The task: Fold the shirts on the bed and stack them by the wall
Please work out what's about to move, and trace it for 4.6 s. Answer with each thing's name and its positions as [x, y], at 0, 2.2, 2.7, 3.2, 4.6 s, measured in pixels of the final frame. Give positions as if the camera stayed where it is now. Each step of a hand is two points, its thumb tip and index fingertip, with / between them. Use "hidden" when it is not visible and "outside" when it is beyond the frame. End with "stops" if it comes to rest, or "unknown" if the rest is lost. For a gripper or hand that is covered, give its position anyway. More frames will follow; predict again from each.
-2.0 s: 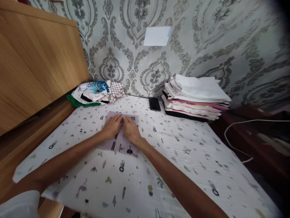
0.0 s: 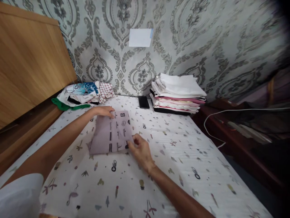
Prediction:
mauve shirt with black print: [112, 133] hidden [180, 82] stops
blue and white spider shirt: [84, 90] [84, 90] [86, 89] [100, 94] [164, 146]
left hand: [114, 119]/[114, 117] [110, 91]/[108, 85] [91, 93]/[89, 92] [114, 112]/[116, 110] [132, 172]/[130, 157]

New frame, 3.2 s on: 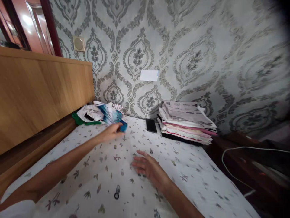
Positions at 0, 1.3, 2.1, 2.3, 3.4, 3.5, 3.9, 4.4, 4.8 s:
blue and white spider shirt: [113, 116] [170, 177] [155, 130] [164, 124] [144, 167] [144, 172] [140, 170] stops
left hand: [123, 133]/[125, 132] [134, 204]/[134, 184] [129, 102]/[125, 103] [123, 120]/[122, 117] unknown
right hand: [143, 151]/[137, 153] [208, 158]/[202, 155] [202, 113]/[203, 114] [218, 136]/[211, 137] outside/[189, 216] outside [168, 147]/[162, 143] [167, 144]/[164, 143] [169, 144]/[166, 141]

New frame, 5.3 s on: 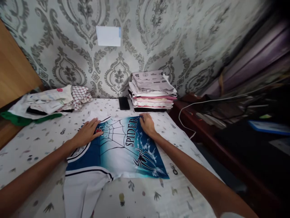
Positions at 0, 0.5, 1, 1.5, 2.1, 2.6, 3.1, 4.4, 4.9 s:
blue and white spider shirt: [114, 145] [118, 148] [118, 148] [115, 147] [116, 145] [116, 146] [116, 143] [113, 154] [111, 153]
left hand: [102, 131]/[100, 122] [136, 133]/[136, 125] [137, 134]/[136, 129] [124, 124]/[124, 121] [121, 127]/[119, 119] [131, 127]/[128, 118] [122, 119]/[120, 112] [94, 183]/[99, 181] outside
right hand: [140, 118]/[138, 116] [143, 118]/[146, 119] [144, 120]/[146, 119] [144, 117]/[144, 114] [141, 126]/[142, 120] [131, 123]/[130, 118] [137, 141]/[132, 131] [130, 204]/[127, 200] [94, 205]/[92, 196]

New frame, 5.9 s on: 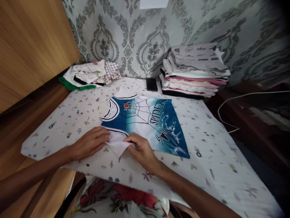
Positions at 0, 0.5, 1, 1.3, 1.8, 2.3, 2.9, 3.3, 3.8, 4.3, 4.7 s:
blue and white spider shirt: [140, 119] [140, 119] [141, 119] [142, 120] [143, 116] [144, 115] [143, 115] stops
left hand: [104, 142]/[109, 143] [111, 123]/[111, 124] [115, 133]/[117, 131] [116, 128]/[112, 131] [119, 116]/[118, 114] [121, 111]/[120, 107] [119, 112]/[117, 112] [121, 112]/[122, 108] [117, 113]/[116, 108] [122, 120]/[127, 113] [124, 126]/[130, 120]
right hand: [126, 143]/[123, 146] [127, 120]/[128, 125] [133, 141]/[132, 127] [173, 153]/[168, 145] [183, 135]/[180, 134] [179, 124]/[178, 129] [179, 127]/[180, 123] [144, 116]/[144, 120] [132, 114]/[131, 115] [132, 120]/[129, 112] [143, 121]/[138, 120]

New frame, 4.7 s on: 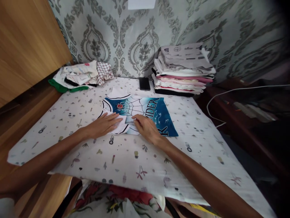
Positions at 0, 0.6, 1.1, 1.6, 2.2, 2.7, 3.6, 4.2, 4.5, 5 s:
left hand: [117, 126]/[123, 120] [121, 127]/[127, 121] [124, 118]/[130, 113] [121, 101]/[124, 98] [120, 86]/[119, 85] [114, 106]/[119, 107] [110, 94]/[106, 99] [119, 99]/[121, 95] [130, 109]/[133, 104] [132, 123]/[134, 122]
right hand: [135, 121]/[131, 119] [166, 121]/[167, 123] [157, 124]/[153, 117] [160, 113]/[157, 108] [159, 98]/[157, 98] [165, 110]/[160, 109] [164, 110]/[160, 108] [164, 110]/[161, 109] [166, 111]/[161, 110] [163, 128]/[163, 127]

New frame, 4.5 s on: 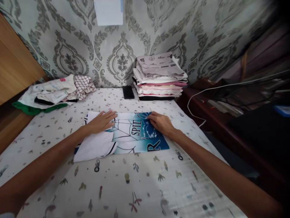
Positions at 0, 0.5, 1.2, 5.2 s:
blue and white spider shirt: [123, 133] [123, 133] [122, 133] [143, 129]
left hand: [114, 122]/[118, 115] [116, 141]/[120, 138] [111, 132]/[111, 119] [158, 131]/[148, 118]
right hand: [151, 118]/[146, 118] [150, 139]/[150, 138] [137, 130]/[136, 118] [158, 105]/[154, 103]

